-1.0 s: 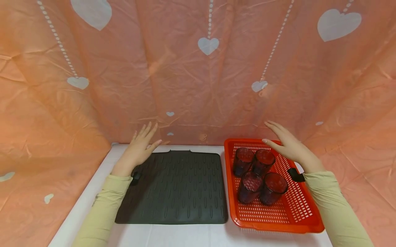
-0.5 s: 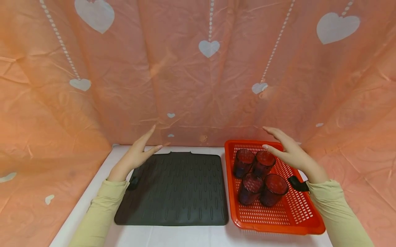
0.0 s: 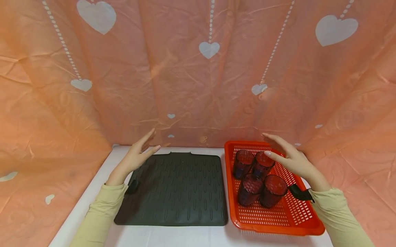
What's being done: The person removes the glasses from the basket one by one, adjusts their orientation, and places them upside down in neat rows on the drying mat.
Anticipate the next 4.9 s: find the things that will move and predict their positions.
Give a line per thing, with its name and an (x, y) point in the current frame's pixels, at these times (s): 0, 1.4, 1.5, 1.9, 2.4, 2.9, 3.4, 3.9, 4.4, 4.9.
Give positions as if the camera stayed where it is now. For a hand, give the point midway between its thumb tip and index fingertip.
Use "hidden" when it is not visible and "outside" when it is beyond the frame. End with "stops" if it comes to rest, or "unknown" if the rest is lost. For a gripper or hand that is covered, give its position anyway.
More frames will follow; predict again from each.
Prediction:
dark translucent drinking glass: (249, 190) (249, 190) (249, 190) (249, 190) (249, 190) (249, 190) (250, 190) (250, 190) (250, 183) (251, 172)
left hand: (155, 138) (161, 158) (161, 158) (163, 161) unknown
right hand: (262, 145) (250, 172) (249, 174) (247, 179) (246, 182) (246, 184) (246, 186) (246, 186) (247, 178) (248, 167)

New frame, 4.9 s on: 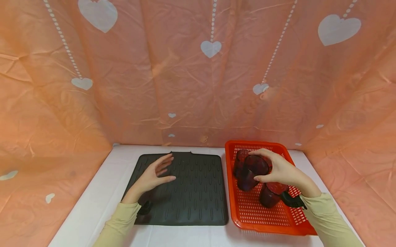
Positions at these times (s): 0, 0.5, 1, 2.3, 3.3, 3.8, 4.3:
dark translucent drinking glass: (252, 172) (245, 161) (233, 157) (209, 160) (206, 160) (206, 160) (203, 161)
left hand: (170, 166) (173, 166) (178, 166) (190, 165) (196, 167) stops
right hand: (249, 167) (244, 153) (233, 149) (214, 152) (210, 153) (212, 153) (214, 155)

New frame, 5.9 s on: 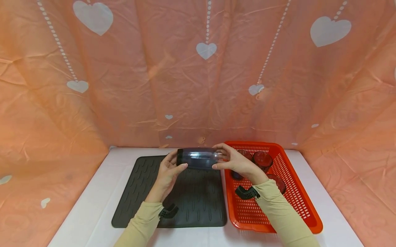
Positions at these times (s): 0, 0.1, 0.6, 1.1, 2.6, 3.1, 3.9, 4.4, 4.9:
dark translucent drinking glass: (198, 158) (198, 158) (196, 160) (191, 162) (162, 172) (153, 173) (137, 176) (132, 177) (131, 175)
left hand: (182, 157) (182, 157) (180, 156) (175, 157) (151, 165) (142, 168) (127, 170) (122, 171) (121, 170)
right hand: (210, 158) (210, 158) (212, 157) (218, 156) (256, 158) (265, 163) (275, 171) (274, 177) (273, 180)

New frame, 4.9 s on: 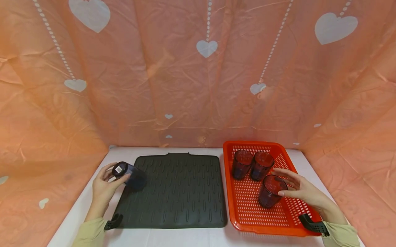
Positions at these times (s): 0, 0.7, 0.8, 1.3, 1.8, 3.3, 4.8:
dark translucent drinking glass: (272, 191) (272, 191) (272, 191) (272, 191) (272, 191) (272, 191) (273, 183)
left hand: (120, 170) (126, 168) stops

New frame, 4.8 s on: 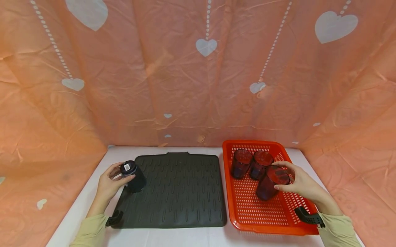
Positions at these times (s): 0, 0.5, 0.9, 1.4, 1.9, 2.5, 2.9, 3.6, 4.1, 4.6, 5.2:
dark translucent drinking glass: (272, 183) (270, 176) (266, 171) (260, 163) (251, 161) (240, 160) (234, 160) (222, 158) (217, 158) (215, 158) (209, 159)
left hand: (126, 170) (126, 169) (127, 169) (127, 168) (127, 168) (127, 168) (127, 164) (128, 161) (135, 158) (153, 159) (173, 162)
right hand: (271, 176) (269, 169) (266, 163) (259, 156) (250, 152) (239, 152) (233, 152) (221, 150) (217, 149) (214, 150) (211, 150)

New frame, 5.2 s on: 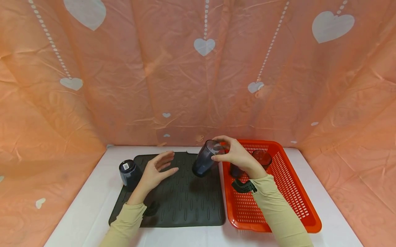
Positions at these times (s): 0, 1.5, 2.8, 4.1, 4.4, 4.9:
dark translucent drinking glass: (207, 158) (202, 158) (197, 159) (191, 155) (187, 157) (177, 161)
left hand: (172, 161) (193, 165) (187, 163) (176, 153) (171, 153) (164, 155)
right hand: (210, 149) (204, 150) (206, 151) (205, 156) (206, 154) (214, 154)

